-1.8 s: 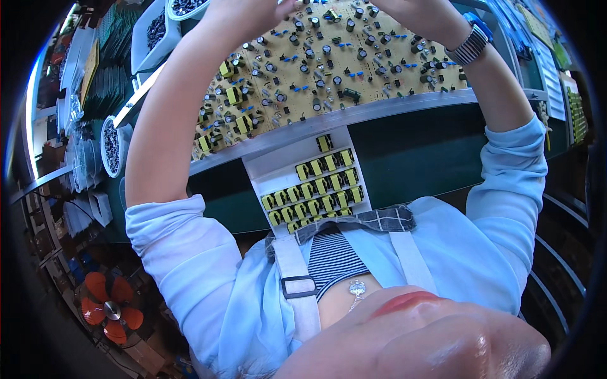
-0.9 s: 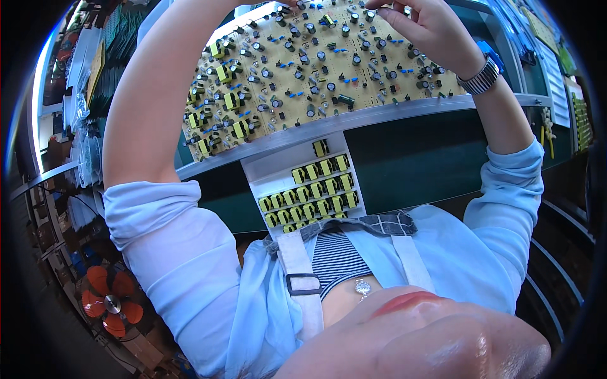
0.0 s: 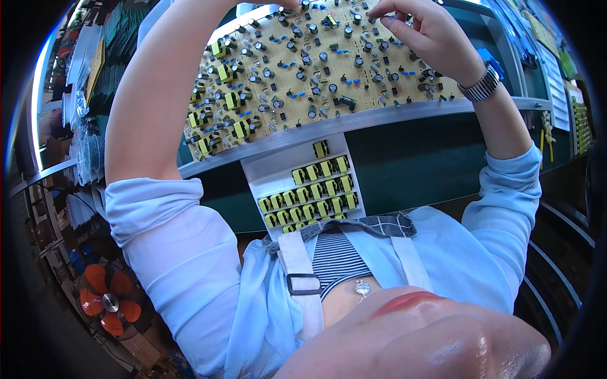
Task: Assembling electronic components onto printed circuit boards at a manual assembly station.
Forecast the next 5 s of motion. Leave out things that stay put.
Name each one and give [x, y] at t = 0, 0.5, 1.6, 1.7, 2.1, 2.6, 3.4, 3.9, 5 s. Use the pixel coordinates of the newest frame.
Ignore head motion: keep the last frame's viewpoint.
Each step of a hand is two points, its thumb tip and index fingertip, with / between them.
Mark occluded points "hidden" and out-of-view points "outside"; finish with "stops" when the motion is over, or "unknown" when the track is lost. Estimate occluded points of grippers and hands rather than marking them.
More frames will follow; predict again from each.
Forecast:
yellow-handled cutting pliers: [547, 139] [547, 139] [543, 140] [539, 139] [537, 145] [534, 134] [345, 16] hidden hidden
left hand: [293, 11]/[286, 3] [294, 11]/[287, 3] [294, 22]/[298, 11] [282, 29]/[285, 19] [279, 36]/[282, 27] [314, 12]/outside [258, 31]/[260, 22] [253, 30]/[258, 21] [248, 29]/[254, 18]
right hand: [387, 23]/[378, 18] [384, 25]/[374, 18] [538, 148]/[550, 146] [535, 147]/[548, 145] [530, 153]/[542, 150] [530, 140]/[547, 135] [387, 19]/outside [277, 15]/[286, 0] [256, 3]/outside

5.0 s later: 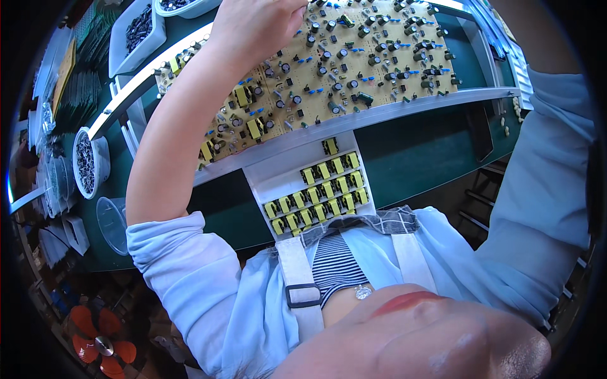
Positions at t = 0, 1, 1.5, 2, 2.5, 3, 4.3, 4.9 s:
yellow-handled cutting pliers: hidden hidden outside [427, 94] [427, 143] [407, 147] [397, 147] [397, 147]
left hand: [297, 10]/outside [296, 11]/[308, 1] [302, 14]/[307, 6] [382, 119]/[387, 90] [380, 143]/[389, 128] [400, 151]/[405, 139] [336, 132]/[343, 102] [332, 144]/[341, 119]
right hand: outside outside [423, 8]/outside [481, 130]/[449, 93] [462, 179]/[449, 135] [424, 162]/[424, 139] [332, 4]/outside [313, 9]/[320, 6]

